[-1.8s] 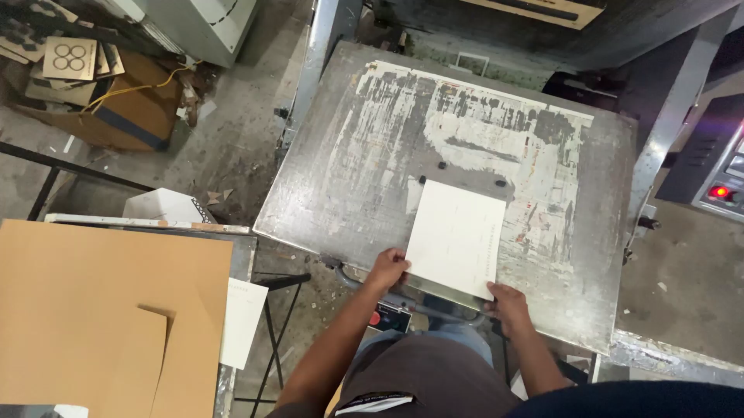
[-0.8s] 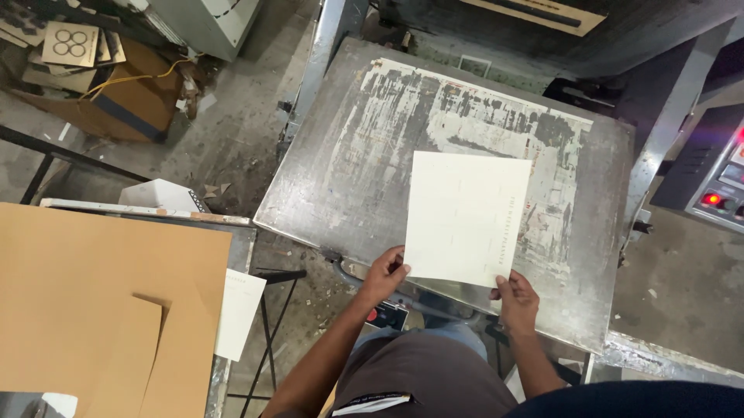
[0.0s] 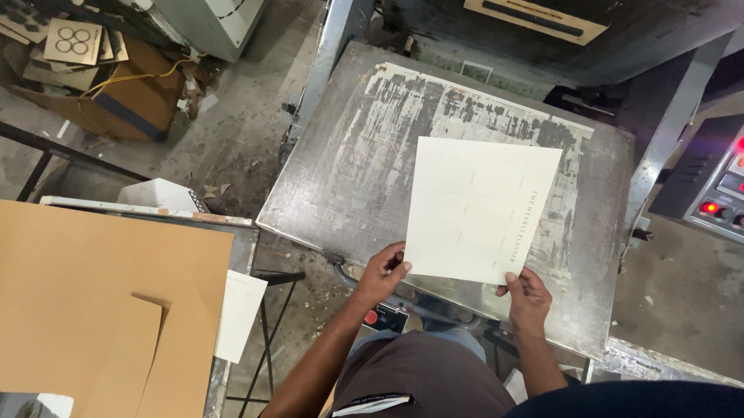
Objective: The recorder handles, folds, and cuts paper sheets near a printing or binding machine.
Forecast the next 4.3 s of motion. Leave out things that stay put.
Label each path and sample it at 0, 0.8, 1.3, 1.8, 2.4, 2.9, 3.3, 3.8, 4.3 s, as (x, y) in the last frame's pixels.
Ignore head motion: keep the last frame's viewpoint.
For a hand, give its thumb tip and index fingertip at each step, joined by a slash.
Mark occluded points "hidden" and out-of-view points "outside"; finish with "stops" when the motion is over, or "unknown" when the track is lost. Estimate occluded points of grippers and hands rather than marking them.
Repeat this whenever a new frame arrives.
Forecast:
cream printed weekly planner sheet: (477, 210) (473, 209) (470, 209) (468, 211) (472, 229) stops
left hand: (409, 265)/(412, 244) (407, 265)/(409, 243) (406, 264)/(407, 242) (408, 256)/(406, 231) (405, 195)/(404, 177) (403, 184)/(405, 185) (398, 185)/(406, 181) (407, 192)/(409, 186) (411, 193)/(410, 187)
right hand: (508, 275)/(510, 264) (508, 274)/(509, 263) (507, 274)/(508, 263) (506, 275)/(507, 265) (524, 281)/(523, 268) stops

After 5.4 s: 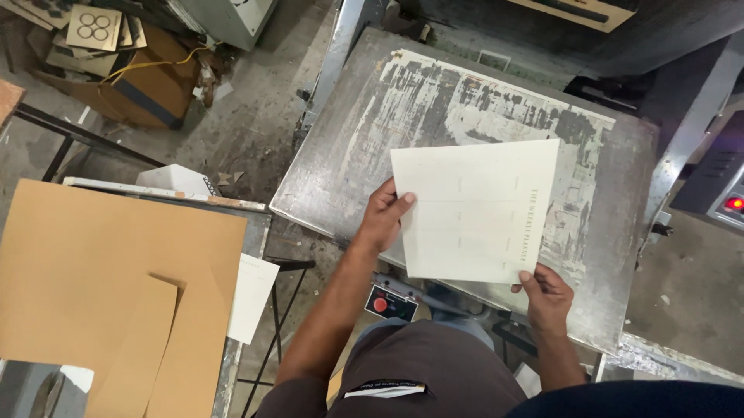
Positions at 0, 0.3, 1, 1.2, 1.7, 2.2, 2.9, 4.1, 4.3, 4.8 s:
cream printed weekly planner sheet: (472, 212) (466, 205) (459, 232) (463, 238) (498, 270) (570, 354) (545, 379) (497, 240) (497, 219) (470, 220)
green utility knife: hidden hidden hidden hidden outside outside outside (567, 315) (557, 282) (498, 217)
left hand: (413, 195)/(418, 177) (407, 196)/(412, 179) (410, 209)/(414, 191) (419, 214)/(423, 195) (461, 249)/(470, 232) (552, 318)/(562, 308) (529, 344)/(533, 321) (456, 217)/(463, 184) (450, 205)/(456, 170) (430, 199)/(435, 163)
right hand: (523, 272)/(525, 260) (525, 265)/(528, 244) (518, 232)/(523, 214) (524, 242)/(528, 228) (525, 318)/(515, 326) (533, 411)/(541, 404) outside unknown

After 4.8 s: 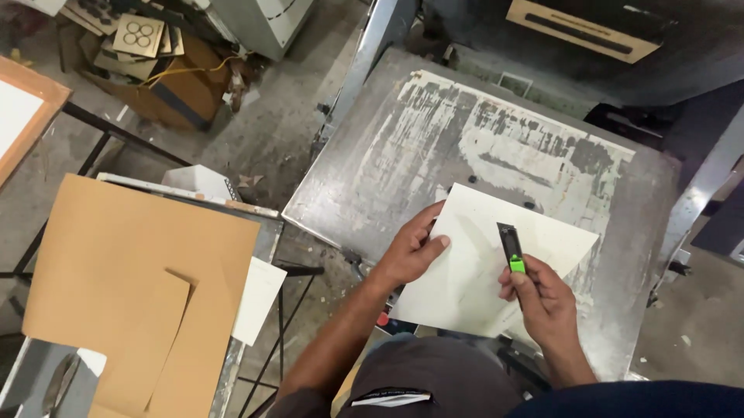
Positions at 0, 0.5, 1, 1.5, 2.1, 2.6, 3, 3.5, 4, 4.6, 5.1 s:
cream printed weekly planner sheet: (486, 265) (484, 266) (484, 269) (479, 277) (482, 271) (477, 271) (479, 273) (469, 268) (466, 261) (458, 240) (525, 267)
green utility knife: (516, 264) (498, 266) (495, 272) (496, 276) (491, 278) (601, 278) (585, 272) (584, 272) (571, 274) (566, 308) outside
left hand: (446, 239)/(453, 202) (442, 250)/(450, 208) (442, 257)/(454, 216) (441, 262)/(453, 223) (436, 261)/(446, 232) (432, 258)/(439, 220) (432, 250)/(436, 213) (419, 240)/(419, 204) (414, 235)/(412, 200) (405, 226)/(408, 203) (485, 242)/(498, 218)
right hand: (517, 276)/(510, 259) (504, 282)/(504, 258) (500, 289)/(502, 264) (498, 293)/(500, 269) (493, 294)/(496, 270) (566, 270)/(585, 256) (554, 270)/(572, 251) (550, 268)/(574, 248) (538, 272)/(559, 252) (560, 306)/(557, 294) outside

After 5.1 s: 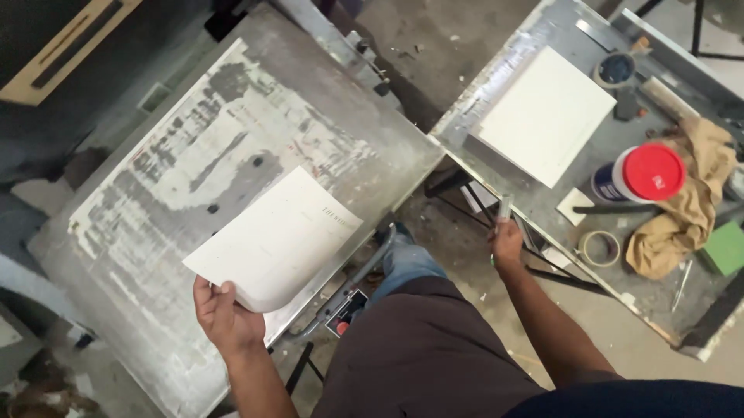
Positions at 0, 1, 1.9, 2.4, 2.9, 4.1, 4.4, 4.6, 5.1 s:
cream printed weekly planner sheet: (277, 240) (313, 236) (233, 307) (232, 415) (255, 407) outside outside outside outside
green utility knife: (500, 228) (535, 191) hidden hidden hidden hidden hidden hidden hidden
left hand: (229, 285)/(210, 263) (264, 280)/(245, 258) (203, 365)/(170, 365) outside outside outside outside outside outside
right hand: (500, 218)/(492, 226) (524, 196)/(530, 191) (271, 257)/(271, 250) unknown

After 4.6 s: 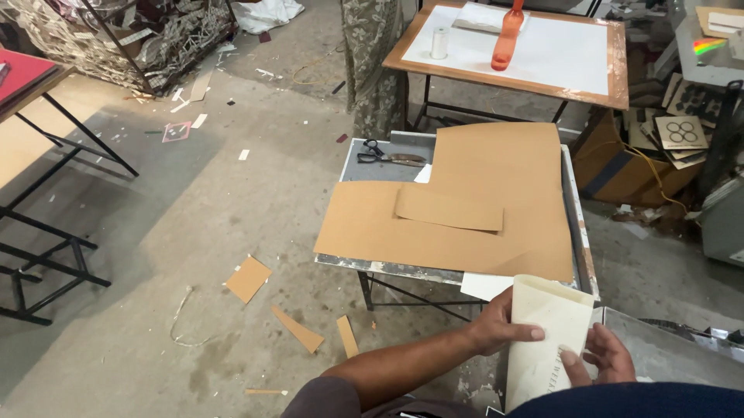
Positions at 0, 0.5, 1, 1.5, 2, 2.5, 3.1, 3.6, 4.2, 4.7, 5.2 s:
cream printed weekly planner sheet: (545, 345) (546, 345) (540, 344) (537, 341) (522, 346) (521, 339) (515, 340) (516, 340) (520, 349) stops
left hand: (540, 333)/(550, 291) (538, 332)/(549, 295) (534, 328)/(544, 293) (531, 326)/(541, 289) (518, 324)/(522, 286) (515, 320)/(519, 282) (513, 325)/(515, 286) (505, 313)/(505, 273) (512, 308)/(508, 273) (520, 322)/(517, 274) (524, 323)/(517, 273)
right hand: (568, 351)/(601, 329) (561, 349)/(581, 326) (558, 346)/(579, 323) (557, 343)/(579, 322) (541, 342)/(558, 317) (538, 342)/(565, 313) (531, 333)/(535, 321) (531, 336)/(535, 326) (538, 336)/(545, 322) (548, 336)/(552, 322) (551, 333)/(560, 315)

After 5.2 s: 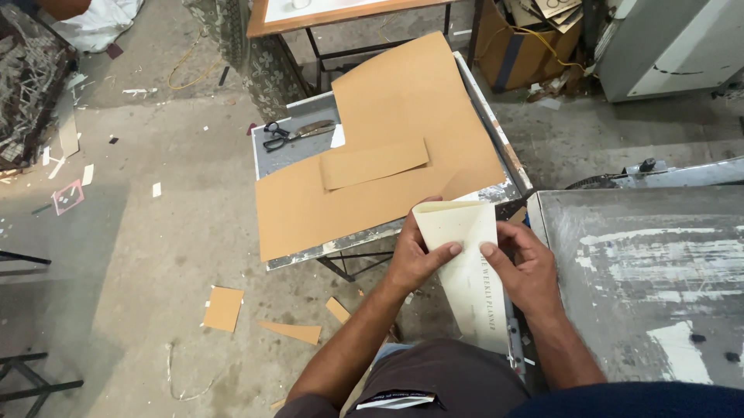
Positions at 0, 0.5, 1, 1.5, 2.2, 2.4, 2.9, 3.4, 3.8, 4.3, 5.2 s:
cream printed weekly planner sheet: (467, 272) (464, 251) (463, 250) (471, 266) (470, 250) (479, 263) (492, 265) (491, 274) (488, 270) (488, 279) (496, 269)
left hand: (457, 247)/(440, 202) (450, 248)/(436, 203) (440, 251)/(438, 206) (453, 250)/(445, 207) (450, 241)/(451, 200) (455, 237)/(454, 198) (479, 237)/(469, 198) (484, 243)/(474, 205) (479, 247)/(471, 206) (484, 249)/(480, 214) (490, 267)/(486, 217)
right hand: (484, 246)/(488, 225) (476, 266)/(490, 258) (465, 272)/(481, 262) (485, 259)/(500, 242) (478, 269)/(495, 256) (490, 257)/(504, 243) (516, 245)/(520, 227) (522, 249)/(521, 224) (515, 248)/(535, 218) (526, 237)/(526, 225) (544, 222)/(542, 212)

